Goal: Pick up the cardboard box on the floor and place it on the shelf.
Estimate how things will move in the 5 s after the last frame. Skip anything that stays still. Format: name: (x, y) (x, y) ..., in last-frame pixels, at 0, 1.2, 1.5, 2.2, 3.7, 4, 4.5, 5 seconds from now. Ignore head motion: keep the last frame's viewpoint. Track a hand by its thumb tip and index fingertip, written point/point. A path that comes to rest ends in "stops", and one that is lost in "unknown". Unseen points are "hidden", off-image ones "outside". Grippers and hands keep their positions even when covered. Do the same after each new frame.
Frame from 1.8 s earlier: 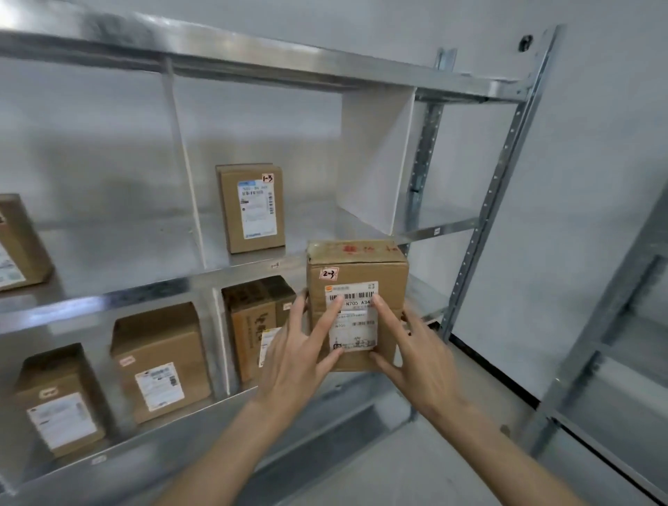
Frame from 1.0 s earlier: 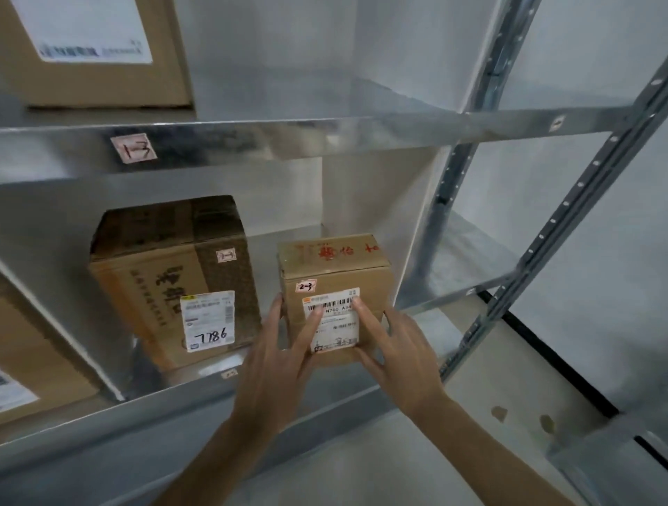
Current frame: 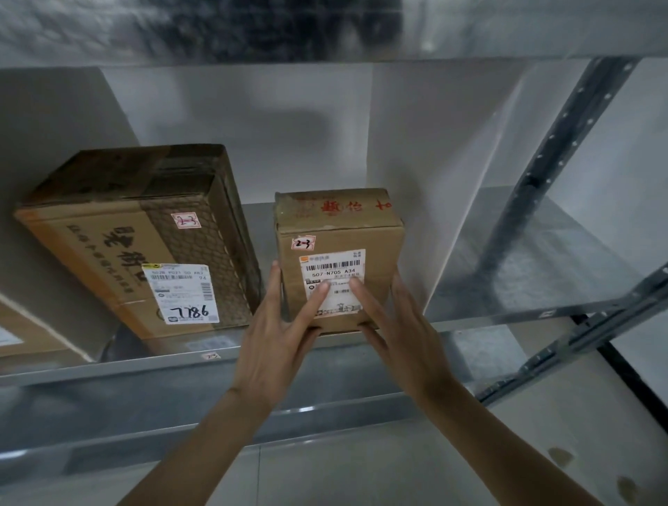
small cardboard box with red handwriting: (339, 259) (303, 270) (303, 270) hidden hidden hidden hidden hidden
left hand: (318, 329)/(323, 278) (163, 349)/(114, 264) unknown
right hand: (359, 323)/(360, 273) (230, 356)/(228, 259) unknown

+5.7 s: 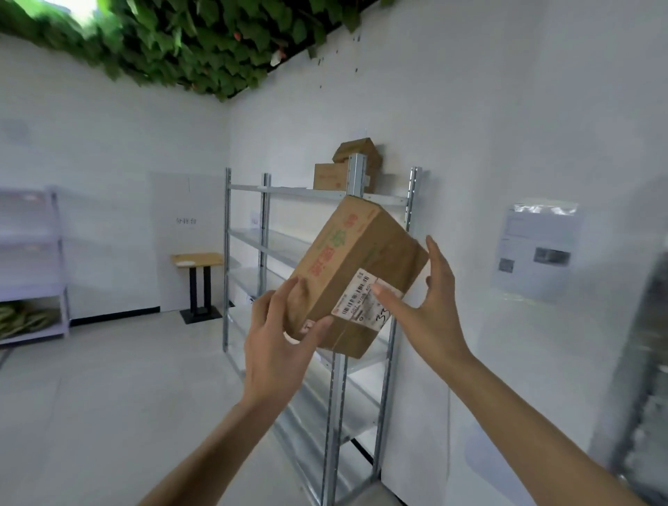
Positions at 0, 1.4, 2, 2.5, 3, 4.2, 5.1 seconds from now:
cardboard box with red and green print: (355, 276) (364, 261) (380, 265) (385, 254) (514, 241) hidden outside
left hand: (328, 320)/(296, 278) (362, 291)/(269, 211) (343, 287)/(291, 251) (355, 300)/(287, 233) (454, 294)/(386, 237) outside outside
right hand: (374, 286)/(424, 235) (418, 278)/(428, 238) (425, 279)/(445, 253) (438, 276)/(460, 233) (571, 260)/(619, 212) unknown

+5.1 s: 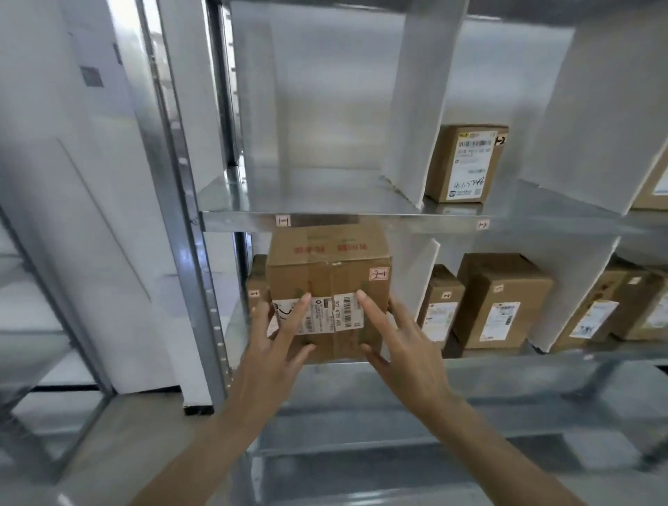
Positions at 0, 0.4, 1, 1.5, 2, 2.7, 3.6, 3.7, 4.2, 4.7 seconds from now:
cardboard box with red and green print: (329, 292) (341, 312) (344, 317) (346, 310) (348, 303) (340, 315) stops
left hand: (311, 348)/(305, 290) (325, 355)/(323, 310) (331, 357)/(328, 319) (332, 355)/(330, 316) (333, 346)/(331, 309) (117, 400)/(100, 359) outside outside outside outside
right hand: (357, 357)/(367, 284) (363, 360)/(363, 309) (359, 357)/(360, 317) (356, 357)/(358, 315) (357, 349)/(361, 310) (163, 399)/(172, 344) outside outside outside outside

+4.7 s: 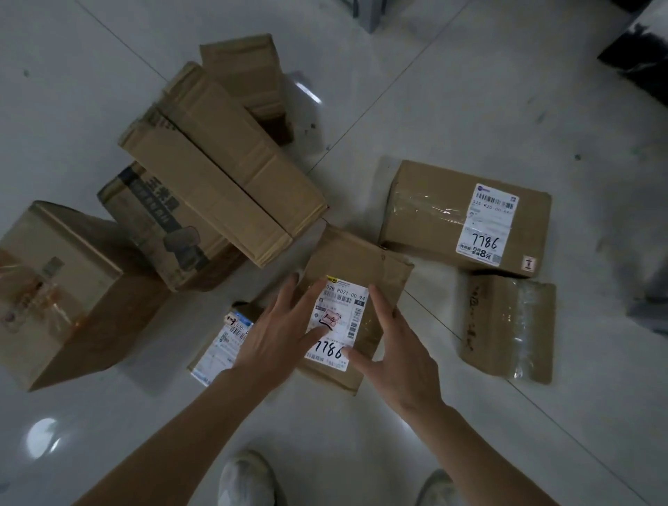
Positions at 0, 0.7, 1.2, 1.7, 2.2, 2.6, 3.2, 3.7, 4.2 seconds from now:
dented cardboard box with 7786 label: (350, 308) outside hidden hidden hidden hidden hidden hidden hidden
left hand: (325, 323)/(319, 275) (488, 316)/(501, 125) unknown
right hand: (340, 344)/(376, 280) (595, 350)/outside unknown

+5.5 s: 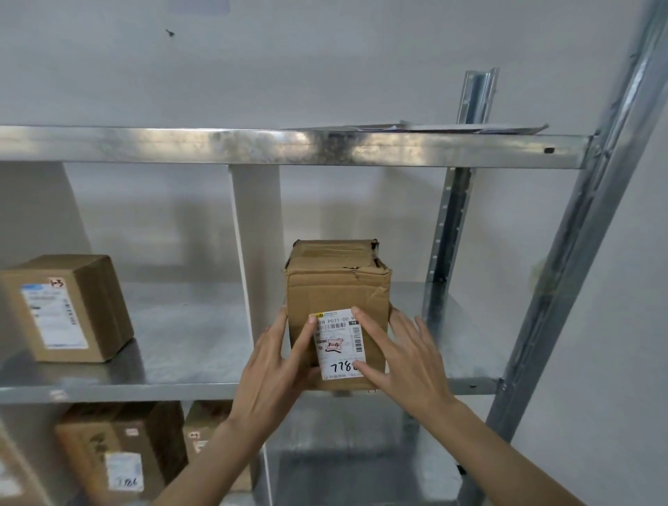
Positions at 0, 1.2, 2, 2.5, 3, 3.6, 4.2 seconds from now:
dented cardboard box with 7786 label: (338, 315) (335, 292) (214, 369) hidden hidden hidden hidden
left hand: (319, 375)/(307, 312) (326, 353)/(309, 295) outside unknown
right hand: (352, 368)/(361, 301) (352, 356)/(361, 295) outside/(14, 298) unknown

